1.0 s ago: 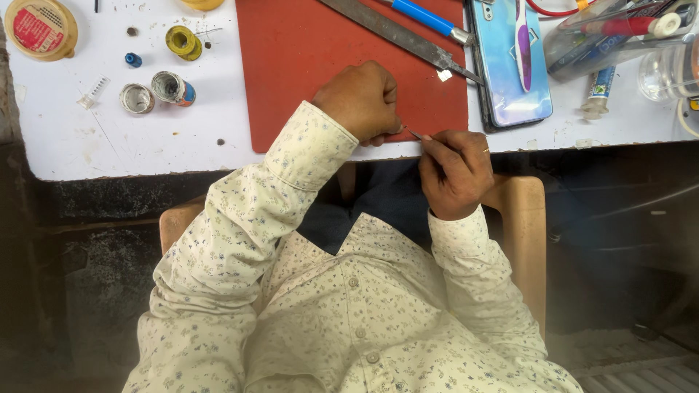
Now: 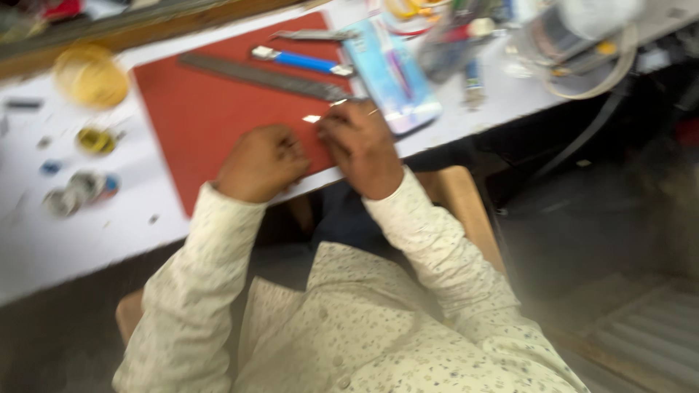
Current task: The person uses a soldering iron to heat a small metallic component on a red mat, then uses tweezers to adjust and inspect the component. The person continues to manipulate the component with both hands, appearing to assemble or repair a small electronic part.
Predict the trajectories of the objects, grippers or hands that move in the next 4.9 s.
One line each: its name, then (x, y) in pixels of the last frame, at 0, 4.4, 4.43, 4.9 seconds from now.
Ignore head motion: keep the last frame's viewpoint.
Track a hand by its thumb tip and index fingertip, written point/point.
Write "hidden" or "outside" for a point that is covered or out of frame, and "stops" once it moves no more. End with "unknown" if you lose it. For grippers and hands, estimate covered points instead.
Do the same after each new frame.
scalpel blade: (316, 119) (267, 102) stops
left hand: (305, 160)/(298, 159) (249, 130)/(244, 131) stops

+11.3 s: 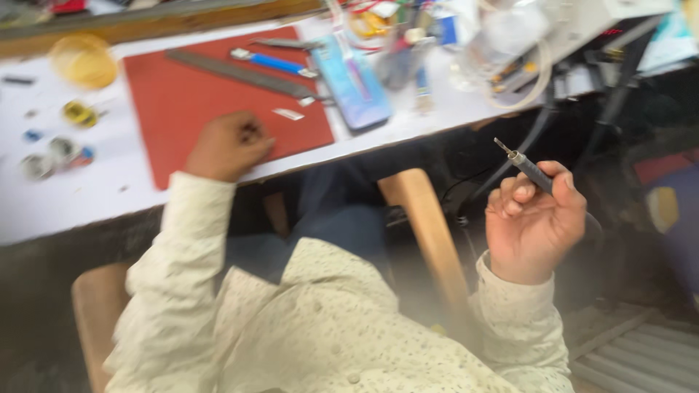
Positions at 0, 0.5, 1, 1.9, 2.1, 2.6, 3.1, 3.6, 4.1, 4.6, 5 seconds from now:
black soldering iron: (543, 180) (364, 191) (367, 160) (368, 160) (368, 159) (367, 158) (366, 160) (366, 160) (375, 153) (378, 158) (374, 158)
tiny metallic component: hidden hidden hidden (294, 141) (294, 140) (294, 140) (294, 140) (294, 140) (286, 133) (280, 129) (278, 129)
left hand: (270, 142)/(261, 140) (276, 139)/(265, 140) (280, 140)/(269, 139) (286, 139)/(271, 135) (285, 138)/(272, 135) (286, 138)/(272, 135) (285, 138)/(272, 134) (285, 138)/(272, 134) (276, 132)/(267, 132) (271, 125)/(262, 125) (267, 127)/(260, 124)
right hand: (564, 185)/(545, 180) (333, 178)/(338, 167) (327, 152)/(333, 144) (328, 151)/(332, 143) (328, 152)/(333, 142) (329, 150)/(333, 142) (326, 151)/(332, 142) (326, 151)/(332, 143) (339, 143)/(347, 137) (340, 149)/(347, 141) (336, 148)/(342, 140)

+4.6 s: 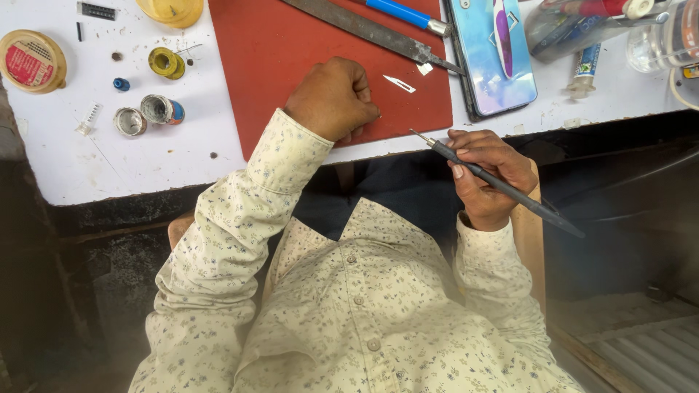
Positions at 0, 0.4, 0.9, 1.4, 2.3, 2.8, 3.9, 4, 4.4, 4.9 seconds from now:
black soldering iron: (497, 182) (492, 182) (492, 185) (491, 187) (488, 191) (471, 192) (386, 170) (386, 172) (387, 181) (431, 195)
tiny metallic component: (380, 117) (377, 117) (383, 112) (375, 117) (374, 122) (368, 121) (363, 123) stops
left hand: (370, 110)/(360, 111) (365, 112)/(358, 110) (370, 108)/(358, 102) (364, 115)/(355, 111) (362, 116)/(354, 114) (355, 117)/(349, 118) stops
right hand: (452, 161)/(461, 152) (447, 158)/(456, 150) (446, 162)/(455, 153) (445, 164)/(454, 155) (441, 168)/(451, 160) (425, 166)/(431, 159) (370, 146)/(370, 134) (369, 151)/(369, 138) (369, 159)/(367, 147) (418, 184)/(412, 160)

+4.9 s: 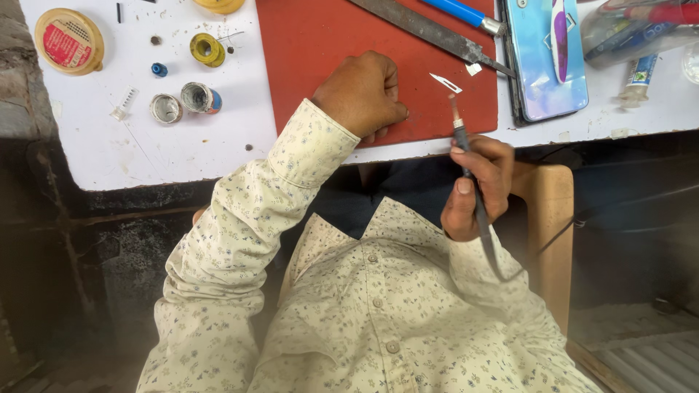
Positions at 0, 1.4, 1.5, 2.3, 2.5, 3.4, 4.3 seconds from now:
black soldering iron: (476, 191) (460, 197) (460, 197) (483, 206) (477, 205) (489, 204) (468, 203)
right hand: (464, 179)/(457, 153) (430, 165)/(441, 156) (430, 165)/(441, 156) (456, 172)/(467, 164) (446, 171)/(458, 161) (451, 165)/(461, 157) (433, 169)/(445, 159)

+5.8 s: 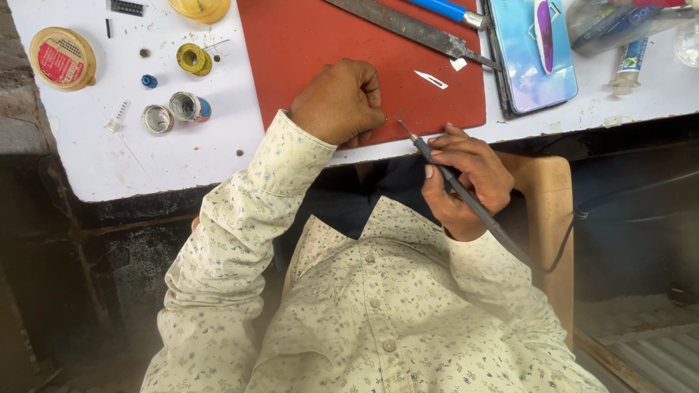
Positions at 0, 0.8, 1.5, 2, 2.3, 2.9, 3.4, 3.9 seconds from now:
black soldering iron: (465, 196) (463, 196) (476, 195) (444, 205) (445, 204) (448, 207) (513, 189) (517, 177)
left hand: (372, 115)/(370, 113) (374, 116)/(370, 114) (376, 115)/(369, 113) (384, 111)/(372, 105) (384, 111)/(373, 105) (384, 110)/(373, 106) (376, 109)/(372, 105) (387, 108)/(373, 106)
right hand: (427, 161)/(438, 151) (419, 160)/(430, 149) (439, 156)/(449, 149) (409, 168)/(421, 161) (409, 167)/(420, 161) (410, 171)/(419, 164) (484, 166)/(487, 161) (502, 161)/(493, 158)

